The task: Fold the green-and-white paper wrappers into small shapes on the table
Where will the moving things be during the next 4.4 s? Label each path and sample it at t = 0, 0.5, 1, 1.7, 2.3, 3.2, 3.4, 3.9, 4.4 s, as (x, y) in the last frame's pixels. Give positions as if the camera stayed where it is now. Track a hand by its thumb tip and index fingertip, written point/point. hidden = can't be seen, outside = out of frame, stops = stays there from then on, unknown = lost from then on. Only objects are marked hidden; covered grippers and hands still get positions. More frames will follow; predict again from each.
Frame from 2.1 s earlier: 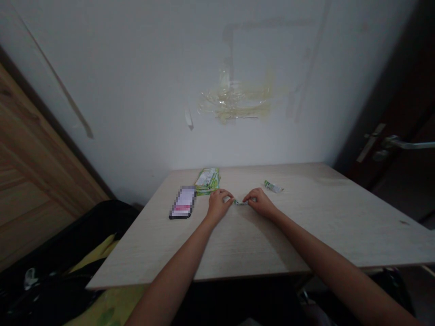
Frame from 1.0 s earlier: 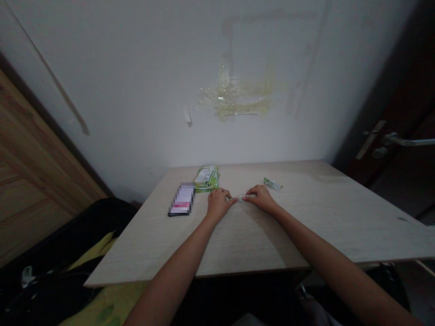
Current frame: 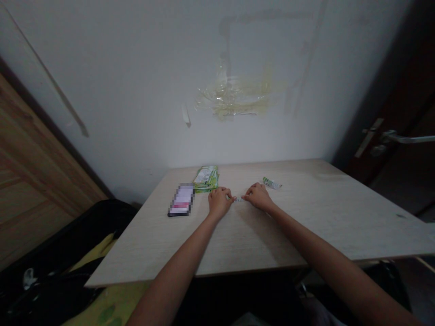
left hand: (234, 199)/(231, 199) (235, 199)/(234, 199) (239, 202)/(235, 204) (243, 206)/(240, 197) stops

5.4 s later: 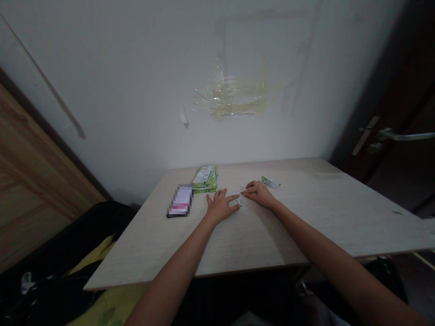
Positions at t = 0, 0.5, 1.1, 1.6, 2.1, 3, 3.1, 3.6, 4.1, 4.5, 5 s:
left hand: (240, 206)/(238, 196) (238, 204)/(237, 198) (237, 204)/(237, 199) (237, 205)/(237, 199) (234, 198)/(235, 194) stops
right hand: (244, 194)/(243, 193) (244, 199)/(243, 198) (244, 196)/(243, 196) (242, 193)/(240, 192) (243, 197)/(240, 196) (240, 200)/(239, 195) (240, 201)/(239, 195) (240, 204)/(239, 195) (241, 200)/(239, 197) (240, 205)/(239, 196) (245, 197)/(242, 195)

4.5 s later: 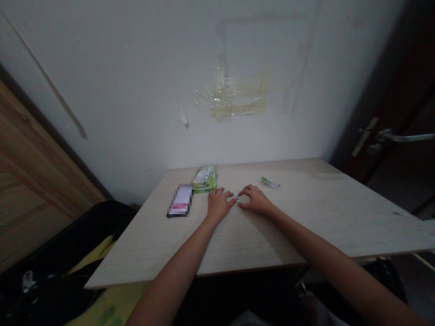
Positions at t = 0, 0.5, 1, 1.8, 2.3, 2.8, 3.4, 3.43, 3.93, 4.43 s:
folded green-and-white paper wrapper: (271, 183) (271, 183) (267, 182) (251, 189) stops
right hand: (240, 205)/(239, 196) (245, 197)/(243, 196) (266, 186)/(265, 178) (254, 190)/(250, 185) (251, 191)/(252, 186) (246, 195)/(250, 184) (246, 199)/(249, 181) stops

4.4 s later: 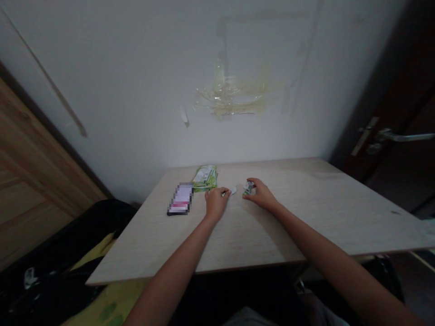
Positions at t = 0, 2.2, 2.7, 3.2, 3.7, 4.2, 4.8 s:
folded green-and-white paper wrapper: (249, 188) (241, 193) stops
right hand: (245, 197)/(247, 180) (238, 204)/(240, 188) stops

